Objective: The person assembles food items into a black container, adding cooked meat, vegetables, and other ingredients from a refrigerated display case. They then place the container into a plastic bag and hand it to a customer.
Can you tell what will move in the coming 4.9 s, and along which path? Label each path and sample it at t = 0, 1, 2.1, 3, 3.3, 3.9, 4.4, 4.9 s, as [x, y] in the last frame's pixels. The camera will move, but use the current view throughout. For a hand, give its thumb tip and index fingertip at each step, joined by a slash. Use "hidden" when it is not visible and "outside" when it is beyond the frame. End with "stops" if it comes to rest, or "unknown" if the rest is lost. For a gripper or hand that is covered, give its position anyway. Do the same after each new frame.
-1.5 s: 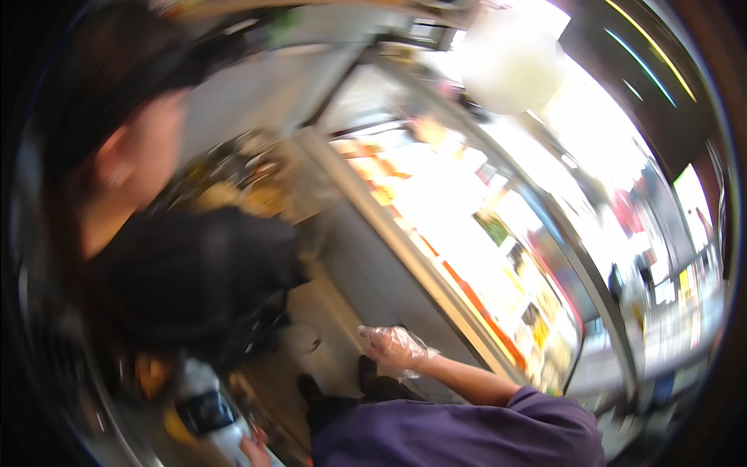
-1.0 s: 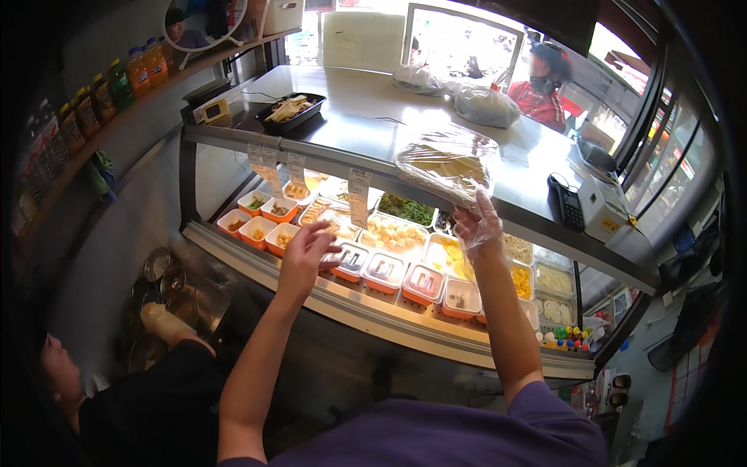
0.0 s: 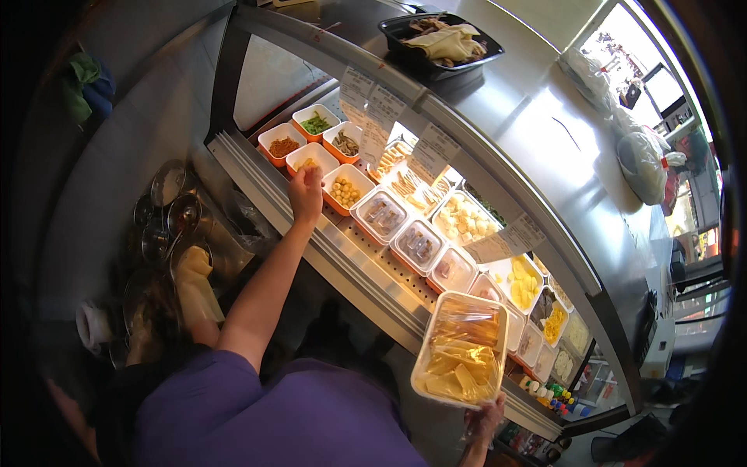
plastic-wrapped tray of tofu sheets: [462, 350] [344, 92] stops
black takeaway food container: [440, 43] hidden [457, 47] [382, 273] [341, 375] [451, 332] [468, 320] [480, 323]
clear plastic tub lid: [508, 331] [508, 331] [508, 331] [517, 336] [524, 335] [535, 336] [538, 327] [538, 327]
left hand: [325, 171]/[325, 176] [333, 229]/[332, 224] [405, 19]/[405, 25] unknown
right hand: [488, 401]/[493, 395] [356, 106]/[359, 109] [462, 363]/[466, 361] [495, 352]/[500, 346] [498, 346]/[500, 344] [490, 322]/[494, 314] [478, 327]/[479, 327] [522, 324]/[519, 325]

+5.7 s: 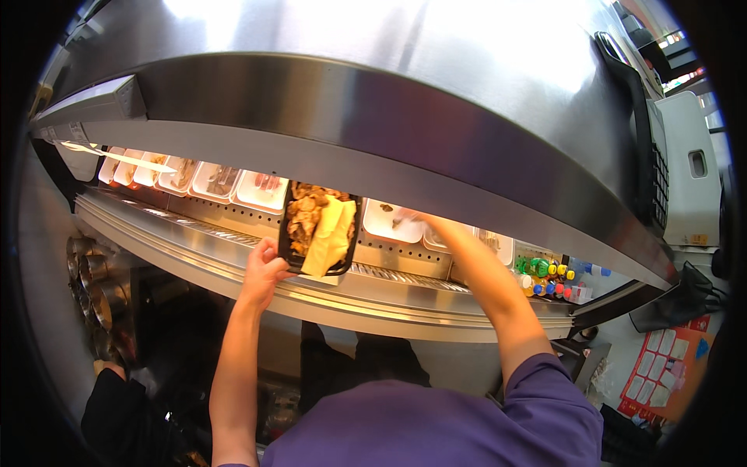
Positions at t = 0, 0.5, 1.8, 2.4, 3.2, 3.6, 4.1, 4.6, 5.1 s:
black takeaway food container: [319, 230] [306, 221] [238, 278] [191, 259] [181, 260] [192, 261] [193, 260] [176, 254] [180, 253]
clear plastic tub lid: [333, 202] [333, 202] [386, 207] [411, 213] [392, 214] stops
left hand: [289, 262]/[281, 253] [276, 273]/[267, 263] [232, 328]/[223, 324] [185, 298]/[180, 293] [176, 300]/[171, 293] [185, 301]/[181, 294] [185, 299]/[181, 292] [167, 302]/[160, 294] [167, 304]/[160, 294]
right hand: [403, 198]/[406, 198] [386, 211]/[388, 212] [404, 218]/[403, 217] [425, 237]/[428, 239] [357, 237]/[366, 228] [336, 243]/[347, 231] [342, 243]/[351, 234] [331, 242]/[339, 230] [324, 212]/[326, 209]

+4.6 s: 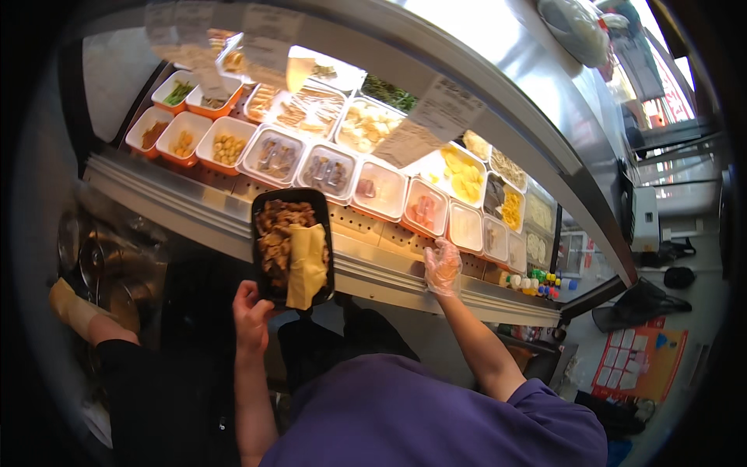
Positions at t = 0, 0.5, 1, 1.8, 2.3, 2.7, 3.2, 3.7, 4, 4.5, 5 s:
black takeaway food container: [293, 248] [308, 247] [339, 240] [363, 232] [415, 236] [382, 243] [357, 243] [366, 247] [323, 262] [314, 252] [357, 217]
clear plastic tub lid: [426, 207] [428, 208] [423, 219] hidden hidden hidden [428, 190] [428, 190] [391, 188] [389, 193] [424, 214]
handful of pink sausage slices: [425, 209] [425, 209] hidden hidden [400, 209] [368, 215] [343, 215] [353, 219] [311, 232] [301, 221] [347, 184]
left hand: [270, 303]/[261, 294] [288, 305]/[278, 294] [319, 295]/[309, 283] [343, 277]/[335, 267] [383, 263]/[379, 253] [350, 284]/[344, 272] [333, 291]/[325, 280] [336, 291]/[328, 280] [303, 311]/[293, 300] [289, 302]/[281, 290] [323, 259]/[316, 248]
right hand: [430, 250]/[438, 241] [421, 225]/[421, 222] [407, 209]/[409, 203] [421, 204]/[421, 201] [459, 192]/[453, 188] [425, 204]/[428, 201] [416, 198]/[415, 197] [413, 193]/[411, 186] [370, 215]/[371, 205] [397, 219]/[398, 215] [427, 235]/[427, 229]

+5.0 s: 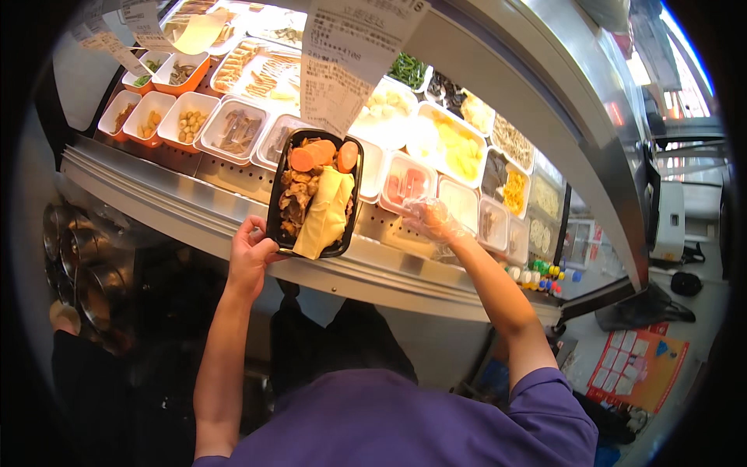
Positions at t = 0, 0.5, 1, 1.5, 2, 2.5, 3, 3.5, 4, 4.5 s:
black takeaway food container: [315, 194] [332, 170] [348, 157] [385, 107] [385, 97] [377, 100] [380, 95] [380, 103] [378, 108] [355, 99]
handful of pink sausage slices: [313, 155] [321, 134] [334, 123] [357, 94] [376, 74] [372, 75] [374, 71] [378, 75] [373, 83] [353, 72]
bunch of green seaweed strips: hidden hidden hidden [452, 25] [408, 65] [380, 103] [376, 109] [378, 109] [369, 120] [356, 111]
left hand: [276, 244]/[267, 231] [309, 218]/[298, 210] [328, 185]/[319, 180] [368, 116]/[361, 113] [371, 121]/[362, 115] [363, 125]/[355, 118] [365, 118]/[358, 111] [367, 121]/[358, 115] [359, 135]/[351, 126] [316, 134]/[311, 125]
right hand: [410, 214]/[411, 208] [420, 66]/[423, 64] [434, 42]/[438, 41] [464, 16]/[469, 15] [416, 63]/[417, 60] [400, 110]/[398, 86] [378, 107]/[379, 93] [394, 113]/[384, 101] [384, 114]/[377, 105] [402, 113]/[402, 102]

